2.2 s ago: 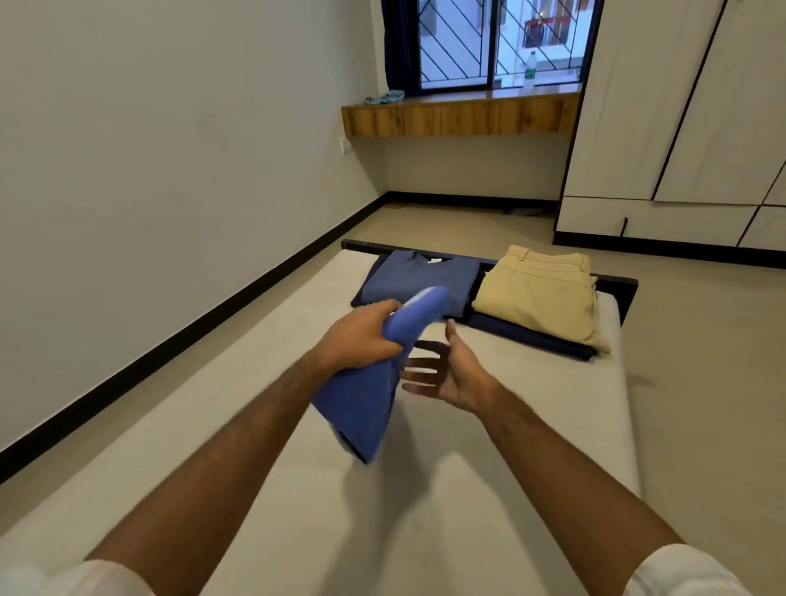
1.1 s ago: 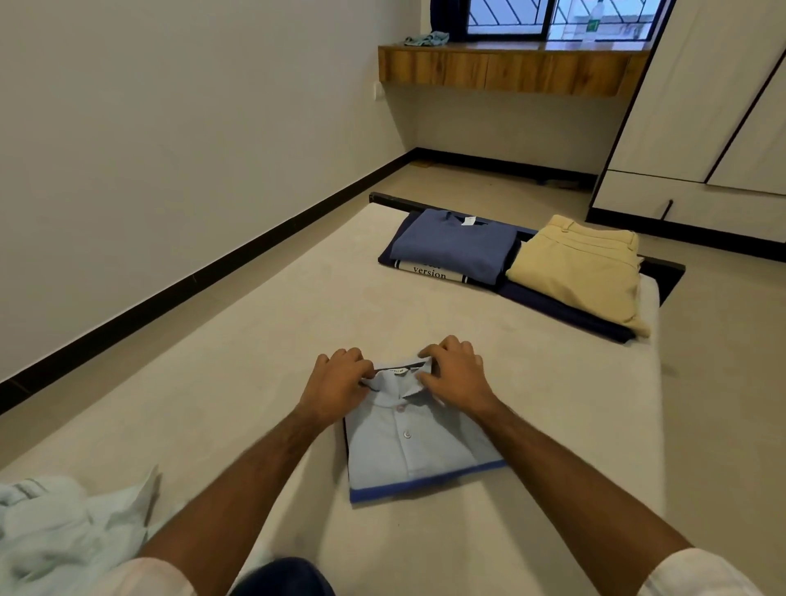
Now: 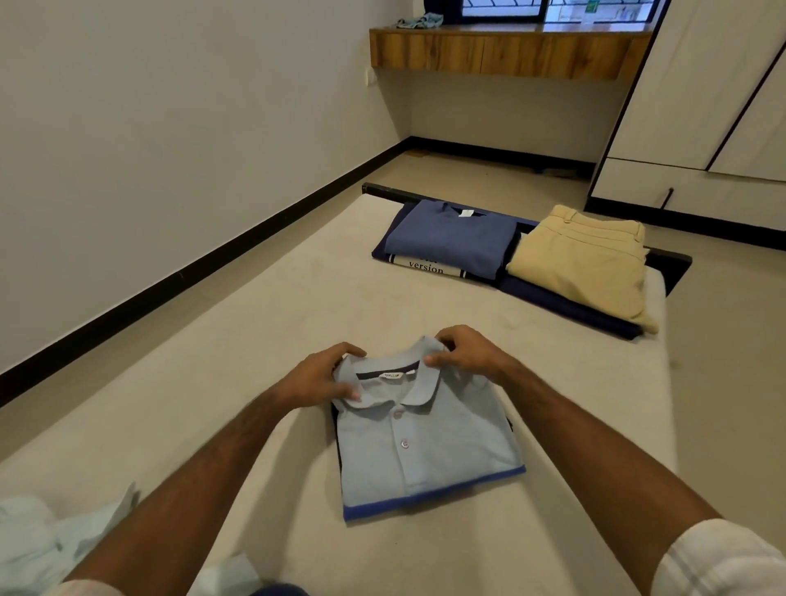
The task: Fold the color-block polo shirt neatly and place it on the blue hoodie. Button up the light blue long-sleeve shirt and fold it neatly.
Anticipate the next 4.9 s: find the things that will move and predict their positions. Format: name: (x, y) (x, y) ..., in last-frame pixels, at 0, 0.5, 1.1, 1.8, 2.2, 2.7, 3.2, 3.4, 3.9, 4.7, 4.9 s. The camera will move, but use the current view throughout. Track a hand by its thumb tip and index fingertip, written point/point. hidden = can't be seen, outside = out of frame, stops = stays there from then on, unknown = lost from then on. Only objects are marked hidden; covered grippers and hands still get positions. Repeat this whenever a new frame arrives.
blue color-block polo shirt: (421, 433) (424, 437) (434, 386) (460, 217) (468, 230) stops
light blue long-sleeve shirt: (49, 547) (49, 547) (49, 547) (49, 547) (49, 547) (49, 547) outside outside (93, 526) (290, 432) (338, 398)
left hand: (363, 389)/(364, 356) (366, 393)/(314, 368) (387, 357)/(379, 352) (426, 253)/(419, 231) (412, 299)/(403, 270) (279, 438)/(274, 414) outside/(21, 553) outside/(38, 538) (50, 313)/(91, 300) (264, 319)/(242, 244) (224, 329)/(219, 315)
right hand: (424, 356)/(436, 356) (451, 356)/(483, 349) (468, 352)/(477, 349) (484, 244)/(504, 237) (453, 288)/(481, 266) (347, 443)/(368, 402) outside/(154, 557) (114, 551)/(125, 538) (18, 101)/(15, 102) (308, 152)/(310, 183) (453, 137)/(438, 163)

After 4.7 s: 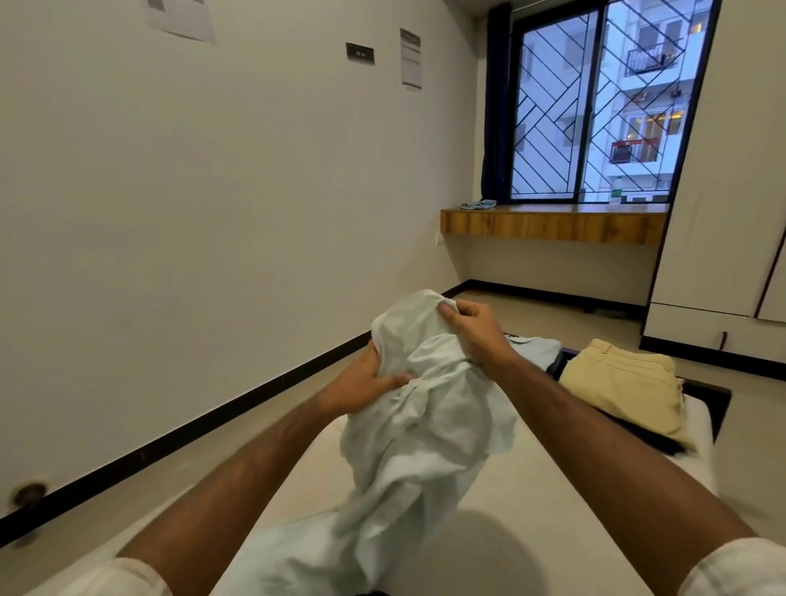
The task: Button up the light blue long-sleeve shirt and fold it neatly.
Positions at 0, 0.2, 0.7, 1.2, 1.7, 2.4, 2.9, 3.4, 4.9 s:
light blue long-sleeve shirt: (411, 449) (437, 437) (411, 476) (411, 508) (421, 527) (449, 497) (424, 539) (414, 559) (403, 426)
left hand: (415, 375)/(401, 343) (386, 384)/(382, 378) (391, 311)/(395, 311) (307, 368)/(312, 371) (411, 444)/(410, 432) (435, 265)/(427, 260) (339, 494)/(340, 481) (412, 476)/(405, 468) (437, 283)/(447, 286)
right hand: (437, 305)/(434, 318) (501, 299)/(494, 311) (428, 402)/(423, 376) (487, 521)/(481, 526) (465, 482)/(473, 473) (509, 307)/(496, 311) (481, 504)/(480, 483) (439, 552)/(411, 534) (445, 307)/(446, 271)

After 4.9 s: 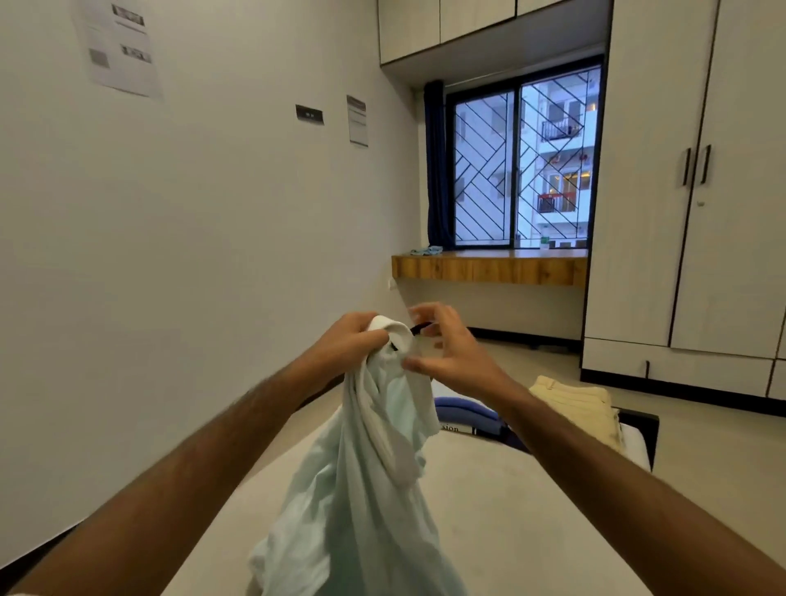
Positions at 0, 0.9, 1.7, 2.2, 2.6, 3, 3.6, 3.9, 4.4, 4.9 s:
light blue long-sleeve shirt: (362, 485) (385, 252) (383, 333) (394, 357) (390, 356) (401, 362) (400, 364) (428, 381) (427, 350) (395, 384)
left hand: (390, 335)/(399, 338) (266, 134)/(287, 123) (292, 196)/(333, 205) (341, 230)/(301, 227) (351, 225)/(339, 219) (375, 225)/(371, 218) (391, 233)/(387, 187) (353, 316)/(362, 312) (315, 236)/(315, 232) (257, 258)/(267, 251)
right hand: (399, 358)/(398, 323) (493, 114)/(470, 116) (475, 196)/(451, 204) (415, 259)/(422, 248) (421, 245)/(417, 251) (427, 224)/(411, 220) (399, 231)/(396, 227) (459, 211)/(460, 212) (523, 145)/(520, 148) (445, 195)/(444, 203)

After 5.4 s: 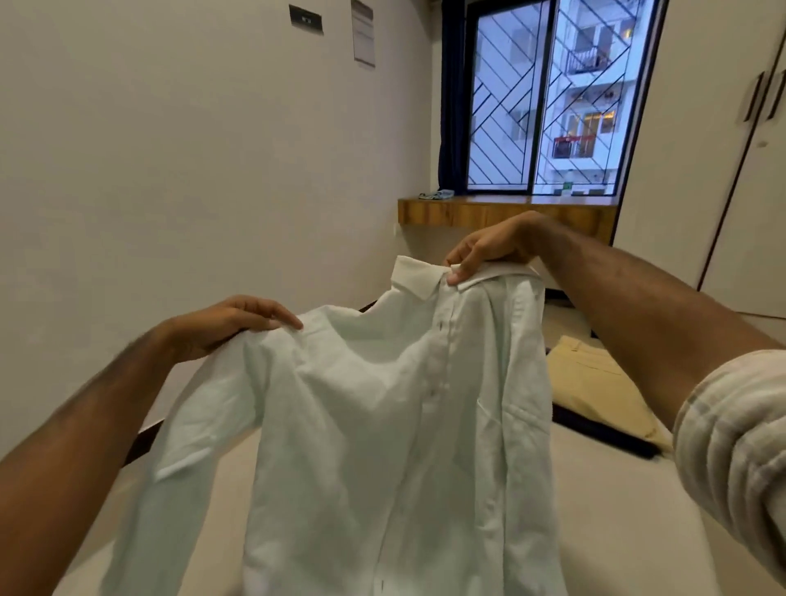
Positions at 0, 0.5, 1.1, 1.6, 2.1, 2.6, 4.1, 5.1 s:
light blue long-sleeve shirt: (399, 442) (400, 484) (413, 474) (417, 488) (419, 497) (420, 497) (423, 516) (424, 517)
left hand: (275, 323)/(295, 322) (370, 422)/(375, 412) (446, 502)/(418, 465) (452, 522)/(436, 497) outside/(486, 581) (473, 575)/(470, 572) outside outside
right hand: (454, 284)/(453, 286) (468, 395)/(486, 382) (515, 489)/(516, 481) (511, 492)/(526, 487) (565, 505)/(550, 482) (607, 528)/(597, 525) outside/(622, 592) outside

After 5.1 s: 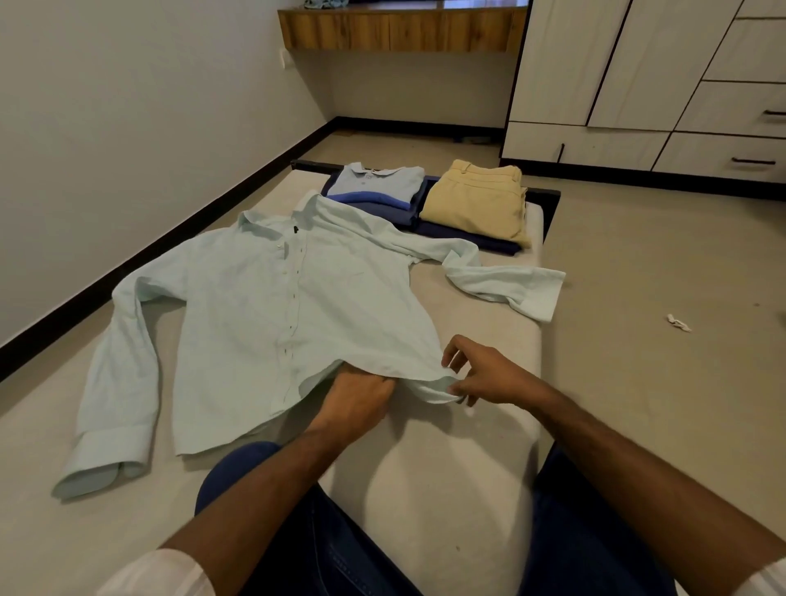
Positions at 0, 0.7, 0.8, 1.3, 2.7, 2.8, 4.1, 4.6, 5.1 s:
light blue long-sleeve shirt: (301, 317) (305, 323) (302, 324) (303, 327) (296, 327) (295, 327) (300, 334) (306, 331) (309, 329)
left hand: (376, 399)/(388, 370) (421, 468)/(430, 455) (415, 462)/(424, 455) (261, 403)/(266, 398) (256, 448)/(251, 435) (254, 455)/(250, 438) (275, 387)/(282, 383) (321, 373)/(294, 371) (319, 387)/(307, 393)
right hand: (450, 390)/(448, 367) (475, 396)/(458, 386) (458, 415)/(441, 401) (359, 446)/(340, 433) (332, 429)/(318, 410) (334, 425)/(319, 407) (299, 411)/(312, 389) (350, 380)/(347, 379) (338, 374)/(340, 379)

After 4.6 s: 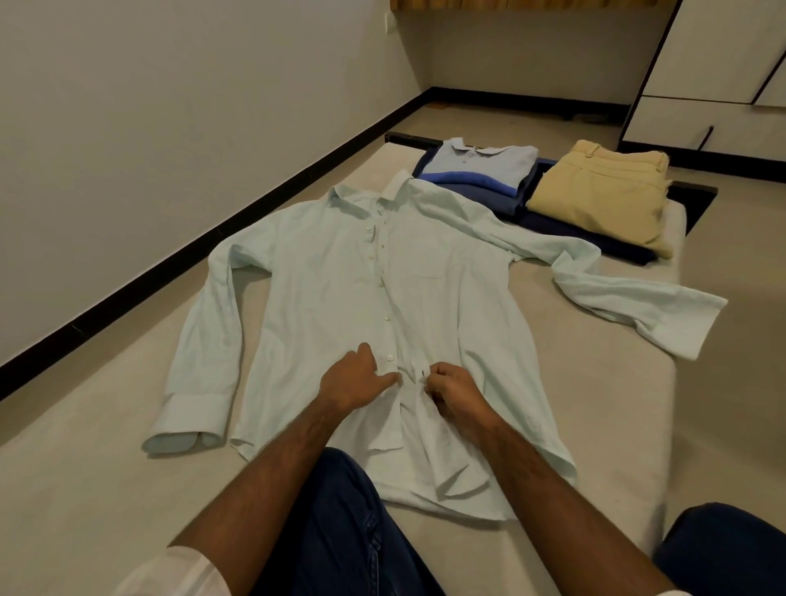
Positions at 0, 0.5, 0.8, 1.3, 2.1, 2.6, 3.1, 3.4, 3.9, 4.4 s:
left hand: (399, 374)/(370, 366) (395, 389)/(382, 394) (389, 389)/(380, 385) (391, 401)/(379, 398) (388, 395)/(380, 385) (394, 398)/(385, 387) (394, 396)/(387, 384) (389, 393)/(386, 385) stops
right hand: (430, 389)/(427, 389) (417, 380)/(419, 386) (402, 388)/(409, 387) (397, 392)/(405, 390) (413, 387)/(413, 386) (408, 404)/(407, 389) (401, 401)/(399, 387) (408, 394)/(398, 388) (391, 387)/(396, 391) (400, 391)/(400, 392)

